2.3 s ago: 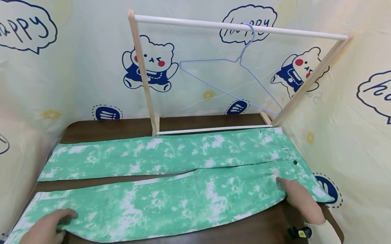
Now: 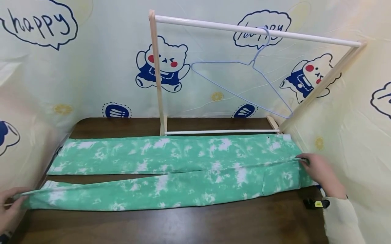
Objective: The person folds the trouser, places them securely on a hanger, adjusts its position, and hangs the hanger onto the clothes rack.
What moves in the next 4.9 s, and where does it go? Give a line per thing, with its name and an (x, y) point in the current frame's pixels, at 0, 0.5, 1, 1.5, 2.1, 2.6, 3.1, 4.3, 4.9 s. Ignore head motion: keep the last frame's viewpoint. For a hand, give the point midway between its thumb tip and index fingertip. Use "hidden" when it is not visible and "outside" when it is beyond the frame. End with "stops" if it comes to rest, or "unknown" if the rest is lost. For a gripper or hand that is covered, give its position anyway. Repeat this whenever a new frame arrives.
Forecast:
green and white tie-dye trousers: (189, 173) (191, 170) (185, 168) (183, 168) (183, 165) (183, 165) (183, 162) (183, 162) (181, 158)
left hand: (20, 194) (61, 192) (63, 176) (77, 176) (77, 168) (85, 171) (84, 161) (97, 165) (87, 148)
right hand: (293, 161) (262, 165) (260, 158) (246, 160) (247, 156) (267, 157) (268, 150) (264, 148) (265, 149)

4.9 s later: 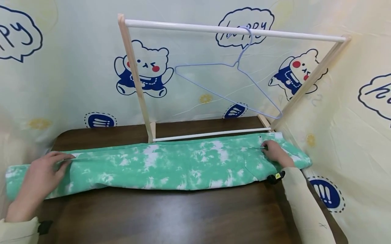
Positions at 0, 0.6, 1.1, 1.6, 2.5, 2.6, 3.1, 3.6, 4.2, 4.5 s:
left hand: (67, 163) (91, 169) (84, 156) (91, 170) (95, 173) (95, 173) (96, 172) stops
right hand: (256, 149) (239, 150) (236, 139) (246, 143) (264, 131) (261, 133) (257, 144) (247, 140) (227, 135) (226, 137)

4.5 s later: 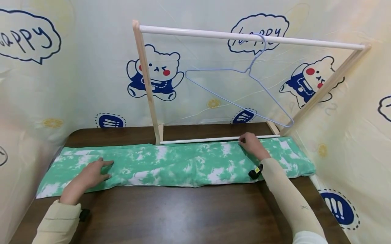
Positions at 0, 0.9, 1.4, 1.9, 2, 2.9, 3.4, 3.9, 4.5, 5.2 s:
left hand: (105, 169) (144, 152) (149, 149) (148, 151) (147, 151) (131, 159) (100, 176) (97, 152) (95, 147) (140, 182)
right hand: (233, 142) (225, 159) unknown

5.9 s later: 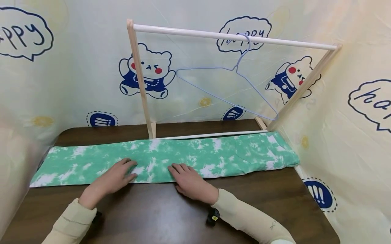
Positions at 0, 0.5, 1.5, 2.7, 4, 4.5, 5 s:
left hand: (132, 170) (126, 164) (122, 162) (121, 162) unknown
right hand: (165, 175) (163, 171) (145, 174) (208, 161) (236, 166) (242, 172) (238, 178)

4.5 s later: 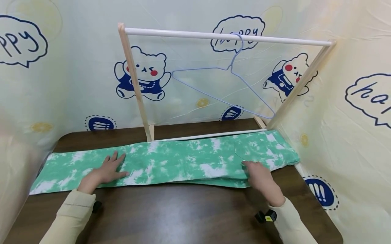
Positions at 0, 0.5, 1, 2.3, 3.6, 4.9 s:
right hand: (241, 172) (236, 178) (229, 165) (217, 164) (199, 165) unknown

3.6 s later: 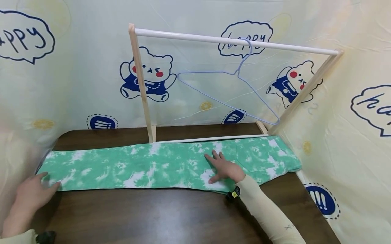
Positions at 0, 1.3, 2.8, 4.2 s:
green and white tie-dye trousers: (172, 165) (171, 166) (179, 165) (186, 165)
left hand: (41, 181) (32, 183) (72, 151) (98, 144)

